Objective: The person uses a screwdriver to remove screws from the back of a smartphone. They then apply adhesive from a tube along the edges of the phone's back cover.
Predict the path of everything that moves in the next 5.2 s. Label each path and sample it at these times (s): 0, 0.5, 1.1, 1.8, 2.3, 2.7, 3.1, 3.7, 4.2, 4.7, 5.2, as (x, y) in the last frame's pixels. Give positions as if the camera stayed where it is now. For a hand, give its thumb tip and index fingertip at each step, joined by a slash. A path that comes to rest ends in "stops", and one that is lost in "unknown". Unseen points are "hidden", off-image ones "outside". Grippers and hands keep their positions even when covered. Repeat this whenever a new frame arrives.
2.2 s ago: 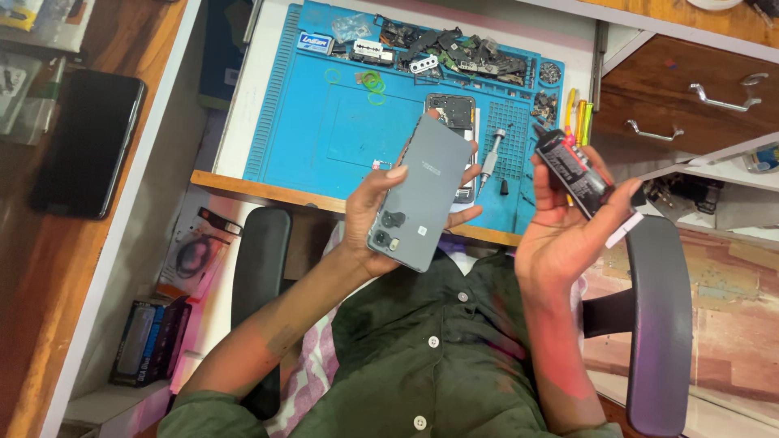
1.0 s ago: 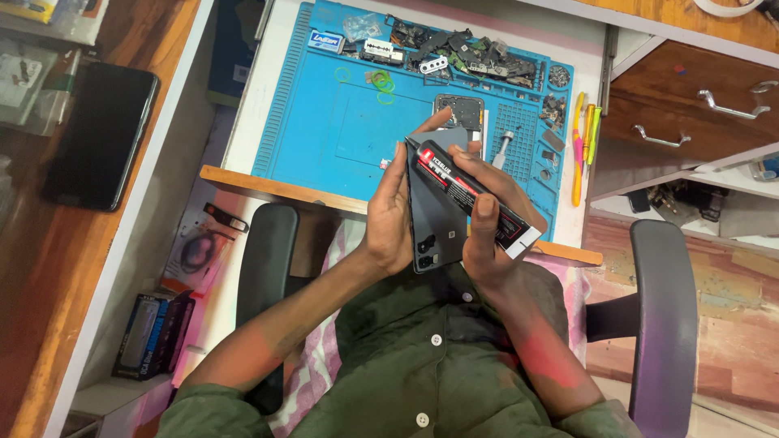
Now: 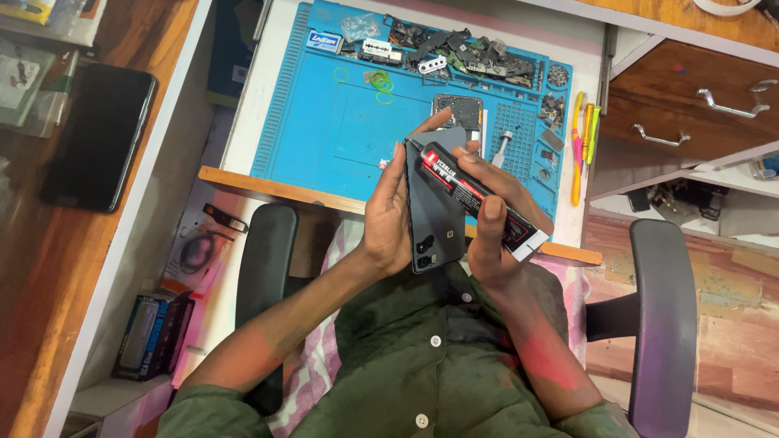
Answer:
black and red adhesive tube: (477, 198) (484, 198) (481, 199) (487, 198) (495, 197) (492, 199) (495, 200) (504, 198) (500, 200) (507, 197) (511, 197)
right hand: (490, 199)/(468, 162) (499, 198)/(474, 161) (500, 199)/(475, 161) (513, 195)/(482, 160) (520, 194)/(485, 158) (515, 197)/(482, 161) (520, 197)/(487, 163) (532, 192)/(495, 156) (529, 196)/(494, 159) (535, 193)/(499, 157) (538, 192)/(502, 157)

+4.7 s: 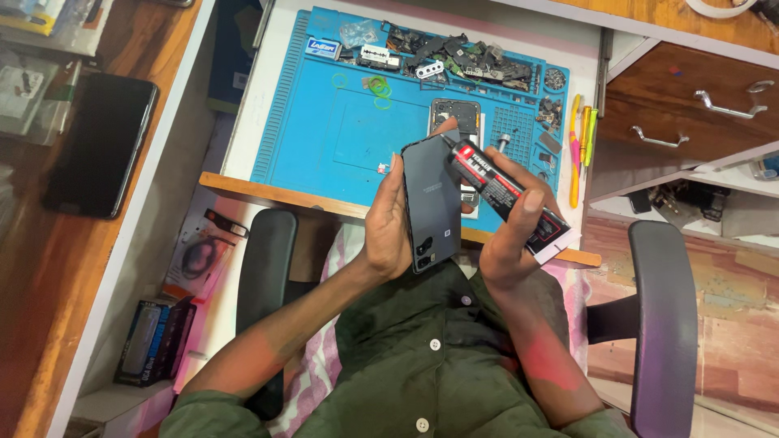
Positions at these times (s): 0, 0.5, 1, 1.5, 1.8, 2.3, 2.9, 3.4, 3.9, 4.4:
gray smartphone: (432, 202) (432, 201) (433, 201) (432, 202) (435, 200) (469, 185) (473, 200) (455, 217) (439, 199) (439, 207)
black and red adhesive tube: (505, 198) (509, 198) (508, 199) (520, 197) (553, 183) (546, 171) (572, 164) (550, 165) (484, 231) (458, 239)
left hand: (391, 153)/(447, 125) (391, 153)/(448, 128) (391, 151)/(451, 125) (391, 153)/(449, 126) (386, 161)/(421, 112) (433, 210)/(389, 112) (470, 215)/(484, 176) (442, 165)/(502, 165) (428, 163)/(471, 168) (429, 170)/(458, 185)
right hand: (533, 194)/(497, 158) (536, 193)/(500, 158) (538, 195)/(504, 161) (544, 197)/(507, 159) (596, 185)/(553, 146) (593, 181)/(546, 145) (615, 173)/(563, 156) (615, 168)/(559, 141) (506, 222)/(475, 197) (459, 230)/(441, 207)

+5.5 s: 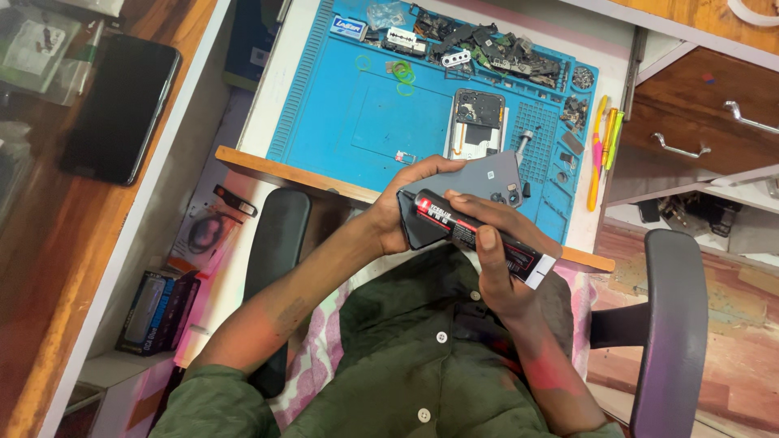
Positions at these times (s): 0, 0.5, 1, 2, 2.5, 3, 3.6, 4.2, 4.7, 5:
gray smartphone: (460, 200) (460, 196) (458, 191) (457, 190) (456, 189) stops
left hand: (450, 162)/(479, 176) (450, 158)/(484, 175) (447, 157)/(486, 156) (445, 158)/(488, 151) (445, 155)/(489, 148) (445, 153)/(489, 148) (443, 153)/(486, 148) stops
right hand: (483, 224)/(463, 202) (493, 222)/(470, 200) (488, 223)/(466, 202) (492, 227)/(468, 204) (493, 225)/(468, 202) (492, 223)/(467, 199) (493, 223)/(470, 197) (497, 220)/(471, 198) (505, 217)/(478, 195) (502, 217)/(477, 195)

